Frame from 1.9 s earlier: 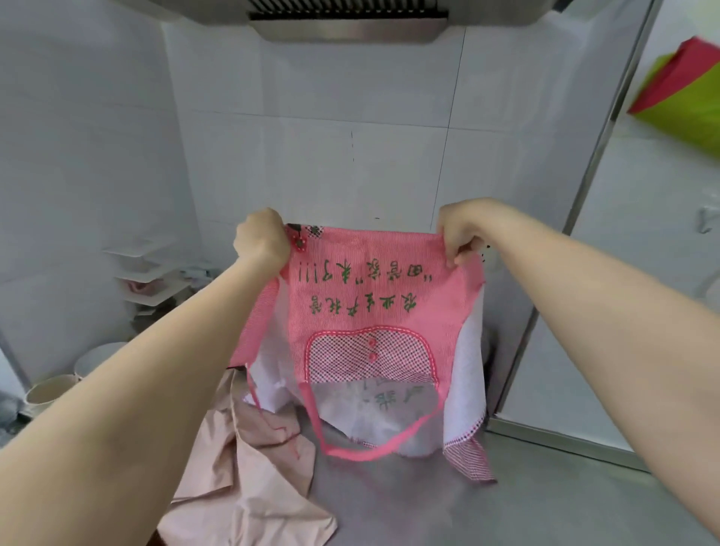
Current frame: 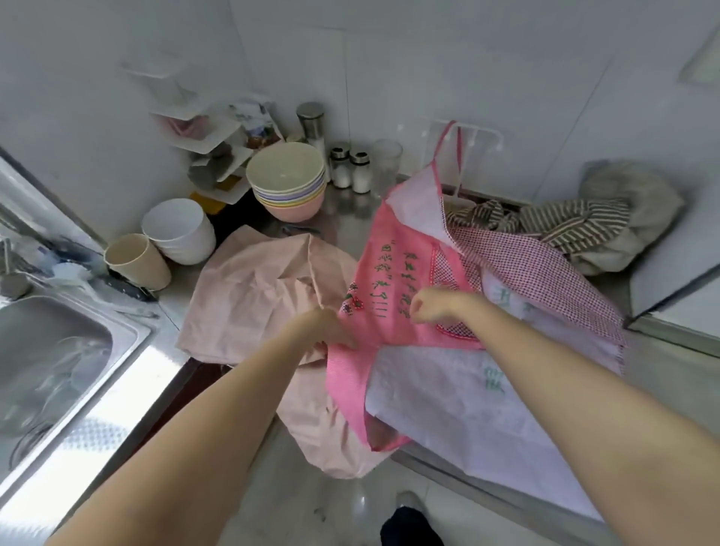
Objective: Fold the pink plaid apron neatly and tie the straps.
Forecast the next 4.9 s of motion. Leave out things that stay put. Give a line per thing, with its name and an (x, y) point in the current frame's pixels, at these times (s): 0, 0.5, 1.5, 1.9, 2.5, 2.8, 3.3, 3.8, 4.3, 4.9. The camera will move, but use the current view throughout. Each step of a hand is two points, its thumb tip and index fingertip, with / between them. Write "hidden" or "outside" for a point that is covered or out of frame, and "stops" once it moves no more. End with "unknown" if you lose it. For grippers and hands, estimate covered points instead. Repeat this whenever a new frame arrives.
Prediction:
pink plaid apron: (461, 332) (472, 340) (446, 343) (463, 384) (445, 369) (423, 402) (443, 367) (460, 336) (458, 340) (450, 348)
left hand: (358, 345)/(336, 341) (342, 370)/(343, 383) (325, 389)/(314, 379) (364, 272)/(351, 231) (325, 305)/(331, 321) (303, 318)/(308, 311) (381, 284)/(380, 293) (473, 272)/(478, 268) (446, 234)/(483, 215) (439, 281)/(438, 268)
right hand: (415, 318)/(417, 319) (392, 386)/(374, 369) (417, 391)/(409, 377) (413, 317)/(415, 297) (459, 407)/(455, 380) (394, 381)/(401, 372) (441, 298)/(440, 296) (509, 196)/(512, 185) (484, 251)/(466, 252) (466, 273)/(466, 269)

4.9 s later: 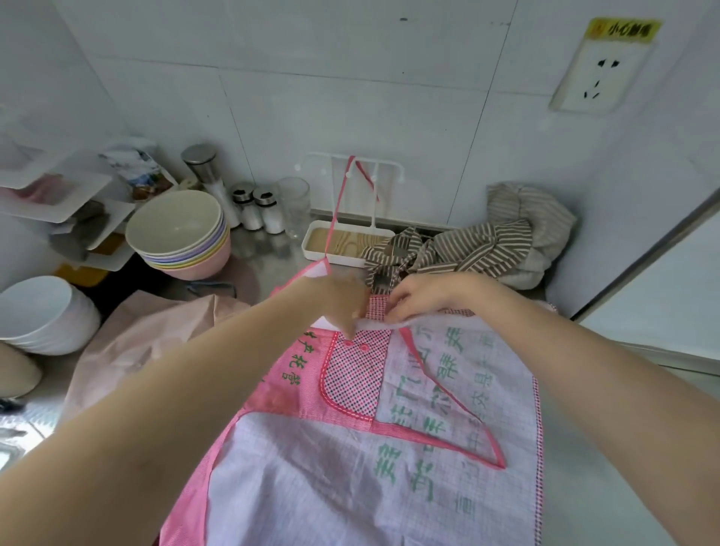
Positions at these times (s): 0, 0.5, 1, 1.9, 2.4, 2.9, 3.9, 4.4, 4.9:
pink plaid apron: (377, 411) (385, 396) (402, 377) (375, 478) (382, 468) (401, 457) (419, 424) (405, 432) (404, 436)
left hand: (356, 336)/(357, 317) (303, 253)/(302, 241) (289, 182)/(285, 148) (216, 515)/(229, 488) (263, 367)/(262, 353) (289, 355)/(285, 346) (297, 388)/(302, 389) (270, 416)/(268, 421) (260, 435)/(257, 431)
right hand: (381, 327)/(384, 317) (482, 247)/(483, 241) (515, 175)/(519, 185) outside/(412, 541) (415, 395)/(416, 398) (425, 369)/(426, 358) (337, 338)/(332, 342) (308, 363)/(299, 369) (317, 359)/(297, 357)

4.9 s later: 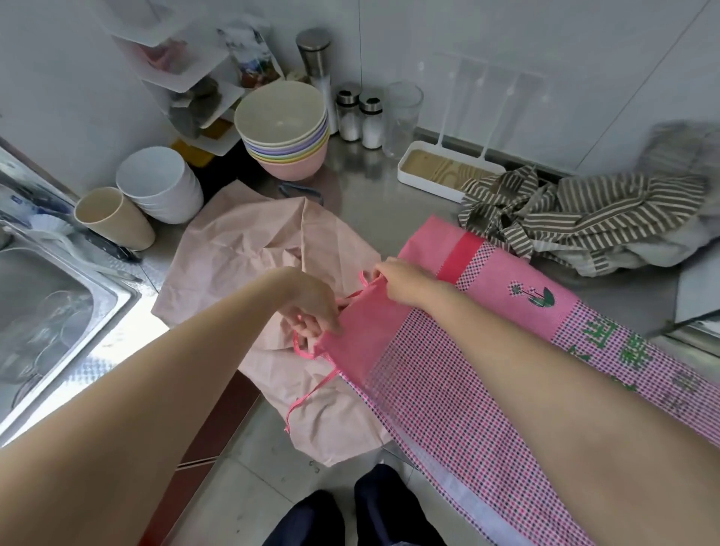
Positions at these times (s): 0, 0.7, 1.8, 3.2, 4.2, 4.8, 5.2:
pink plaid apron: (472, 377) (502, 379) (511, 405) (507, 397) (525, 378) (532, 386) (529, 383)
left hand: (333, 335)/(332, 330) (336, 317)/(336, 315) (477, 492)/(519, 465) (470, 495)/(497, 452) (514, 504)/(526, 458) (525, 505)/(554, 462) (514, 488)/(531, 458)
right hand: (396, 282)/(375, 276) (429, 292)/(436, 251) outside/(550, 493) (504, 530)/(518, 477) (588, 542)/(586, 481) (580, 516)/(590, 483) (571, 545)/(576, 512)

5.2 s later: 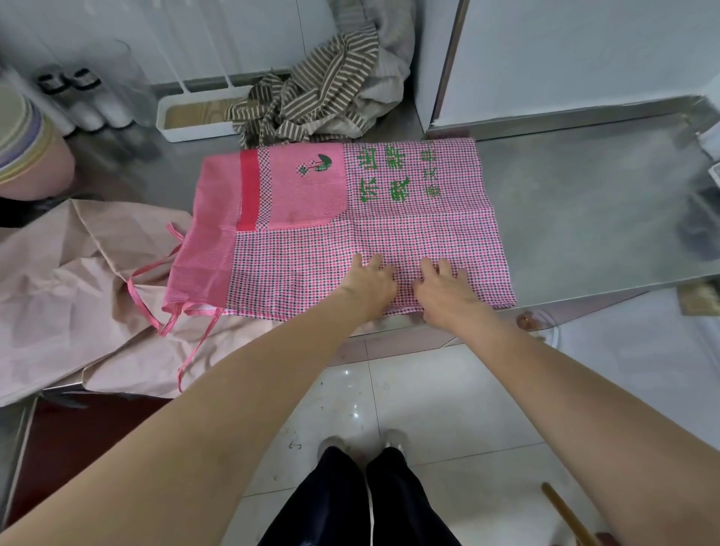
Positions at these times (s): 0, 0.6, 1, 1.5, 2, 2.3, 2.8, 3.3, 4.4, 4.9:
pink plaid apron: (347, 227) (339, 231) (351, 240) (353, 241) (350, 241) (358, 239) (377, 193) (373, 219) (376, 216) (379, 221)
left hand: (379, 304)/(381, 279) (373, 294)/(367, 293) (372, 200)/(366, 148) (367, 218)/(364, 158) (324, 151)/(342, 119) (319, 158)/(318, 148) (303, 141)/(305, 127) (331, 265)/(327, 229) (259, 290)/(257, 285) (304, 251)/(286, 209)
right hand: (427, 310)/(424, 290) (406, 264)/(416, 258) (404, 191)/(393, 145) (380, 171)/(381, 142) (364, 156)/(363, 154) (387, 151)/(382, 145) (409, 134)/(405, 125) (432, 226)/(419, 217) (340, 268)/(337, 268) (319, 240)/(312, 203)

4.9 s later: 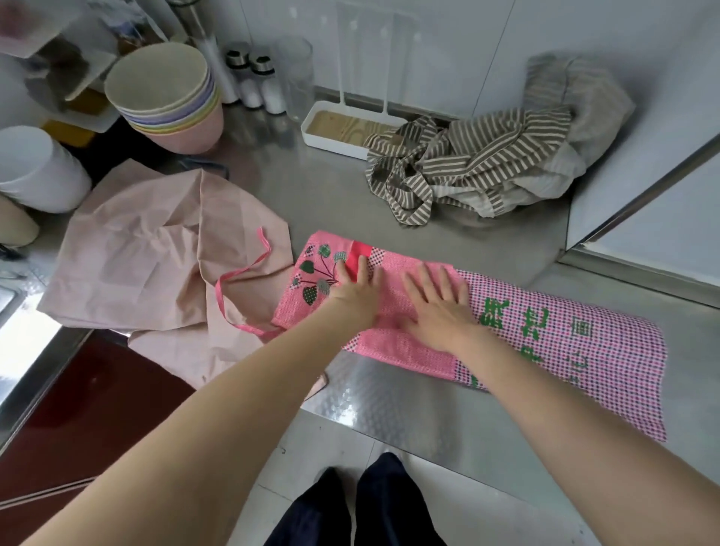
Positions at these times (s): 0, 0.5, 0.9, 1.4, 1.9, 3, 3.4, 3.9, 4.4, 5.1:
pink plaid apron: (467, 324) (456, 324) (429, 314) (437, 322) (447, 315) (438, 327) (450, 341) (455, 346) (449, 338) (446, 336)
left hand: (374, 314)/(376, 262) (370, 293)/(378, 242) (401, 299)/(401, 262) (451, 339)/(442, 293) (453, 326)/(440, 288) (441, 429)/(439, 436) (467, 456)/(473, 455) (484, 479)/(477, 506) (486, 481)/(468, 425) (462, 454)/(450, 446)
right hand: (394, 314)/(405, 269) (431, 300)/(457, 263) (408, 304)/(417, 261) (454, 349)/(487, 305) (517, 358)/(519, 310) (523, 360)/(520, 326) (541, 381)/(527, 342) (531, 457)/(502, 367) (527, 478)/(477, 412) (515, 390)/(532, 404)

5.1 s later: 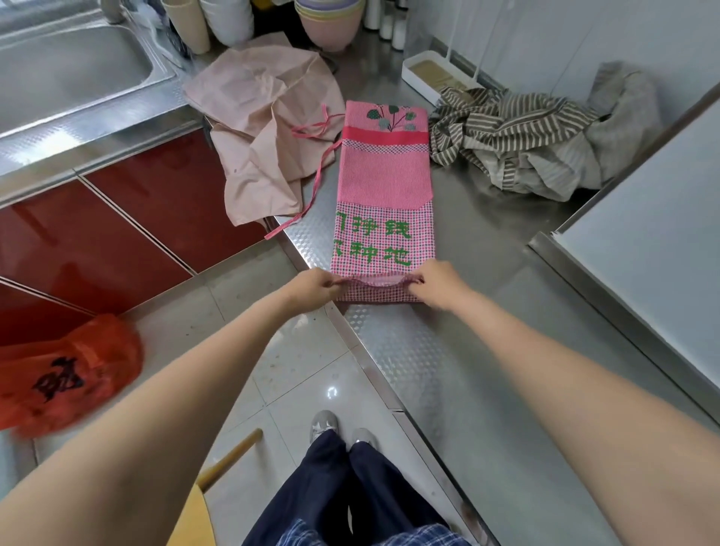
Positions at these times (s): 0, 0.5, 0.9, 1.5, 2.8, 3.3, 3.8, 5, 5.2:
pink plaid apron: (385, 205) (383, 209) (383, 207) (376, 191) (379, 212) (398, 242) (404, 237) (418, 255) (409, 239)
left hand: (345, 285)/(345, 289) (340, 262)/(329, 283) (370, 297)/(376, 262) (329, 269)/(345, 251) (345, 274)/(359, 253) (337, 265)/(327, 261) (361, 292)/(381, 259) (385, 277)/(387, 243) (369, 298)/(375, 260)
right hand: (414, 284)/(418, 298) (401, 264)/(418, 281) (407, 261)/(418, 267) (402, 278)/(384, 259) (394, 298)/(386, 263) (416, 284)/(419, 290) (418, 279)/(426, 254) (440, 281)/(442, 287) (426, 273)/(449, 247)

